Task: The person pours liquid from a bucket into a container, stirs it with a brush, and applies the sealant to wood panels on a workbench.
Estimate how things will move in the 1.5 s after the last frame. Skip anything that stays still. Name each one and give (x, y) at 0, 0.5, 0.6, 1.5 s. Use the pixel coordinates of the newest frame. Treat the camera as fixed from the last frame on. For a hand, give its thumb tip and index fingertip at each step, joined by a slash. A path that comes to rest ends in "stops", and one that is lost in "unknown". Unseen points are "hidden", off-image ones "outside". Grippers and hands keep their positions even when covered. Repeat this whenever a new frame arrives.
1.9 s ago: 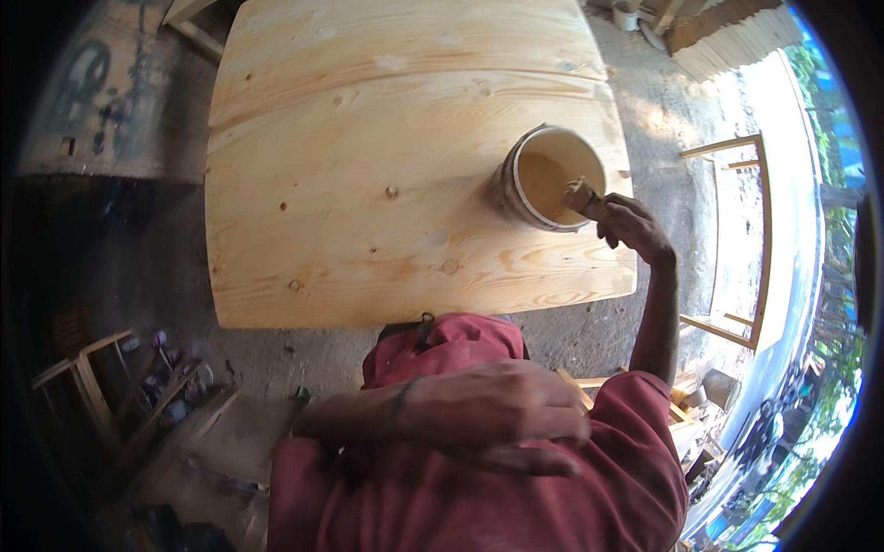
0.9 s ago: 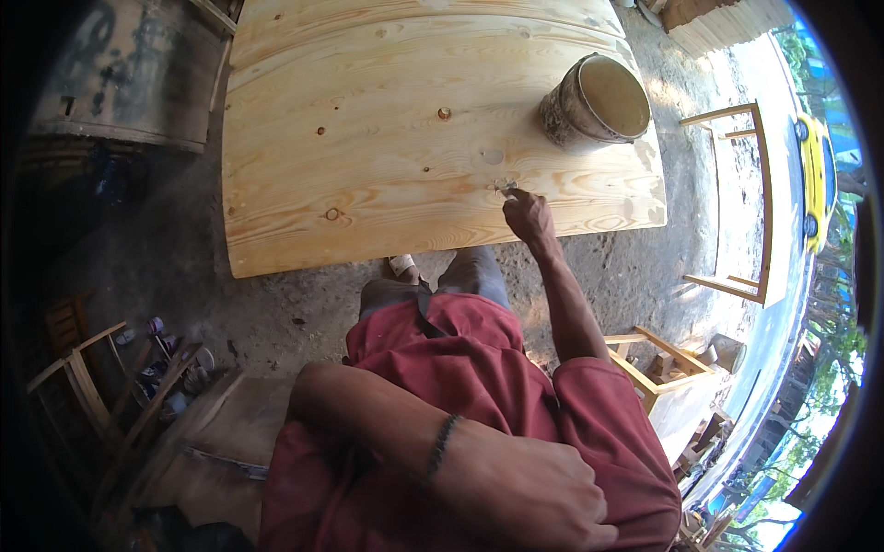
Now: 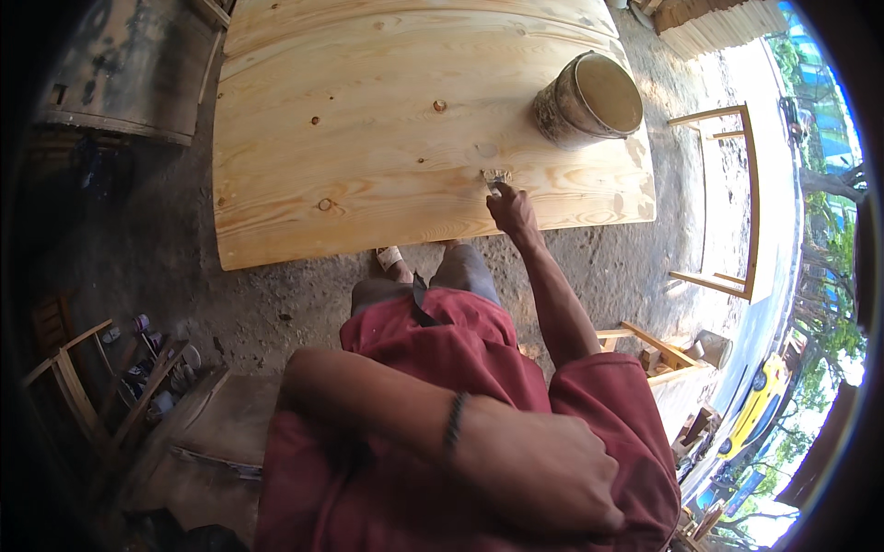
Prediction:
small putty knife: (495, 185) (522, 187) (531, 194) (491, 231)
left hand: (571, 515)/(575, 499) (593, 509)/(599, 493) (552, 505)/(558, 491) (383, 528)/(423, 524)
right hand: (489, 203)/(491, 192) (531, 200)/(527, 191) (539, 203)/(536, 193) (489, 242)/(489, 230)

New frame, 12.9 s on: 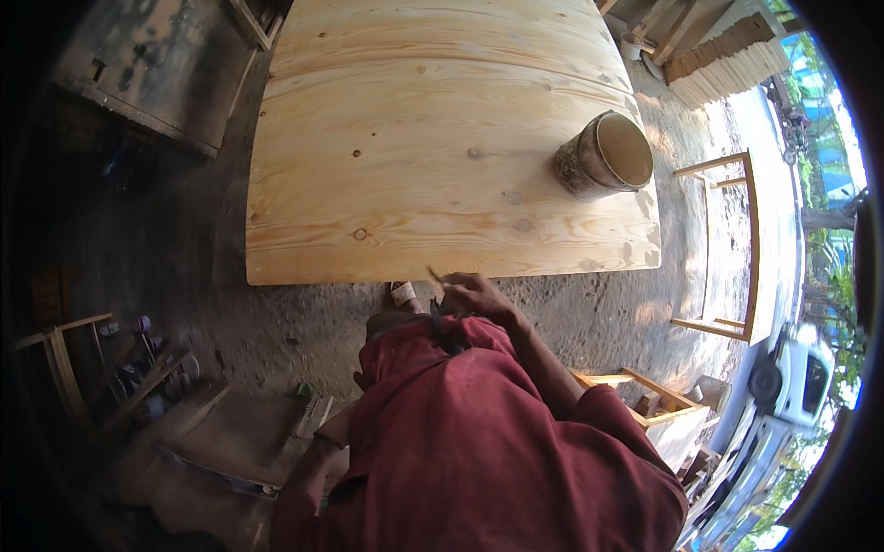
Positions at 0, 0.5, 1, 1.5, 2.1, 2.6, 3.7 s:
small putty knife: (439, 280) (507, 203) (510, 233) (498, 157) (458, 95) (468, 78) (469, 87)
right hand: (452, 286)/(443, 280) (501, 207)/(505, 201) (525, 241)/(511, 243) (505, 164)/(503, 167) (454, 110)/(457, 104) (463, 83)/(467, 82) (462, 96)/(465, 100)

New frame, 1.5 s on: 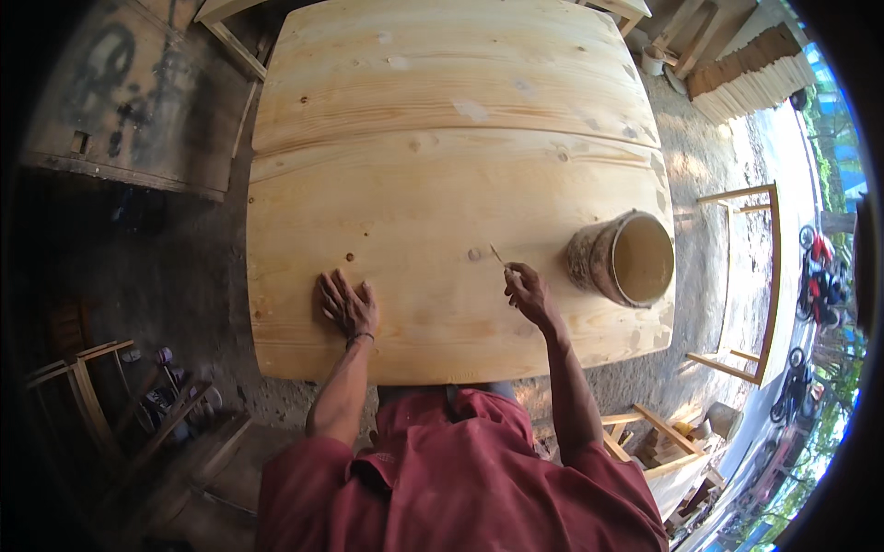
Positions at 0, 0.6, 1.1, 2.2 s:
small putty knife: (501, 261) (462, 167) (472, 148) (473, 164)
right hand: (508, 273)/(507, 270) (457, 187)/(461, 177) (466, 156)/(471, 152) (464, 177)/(468, 179)

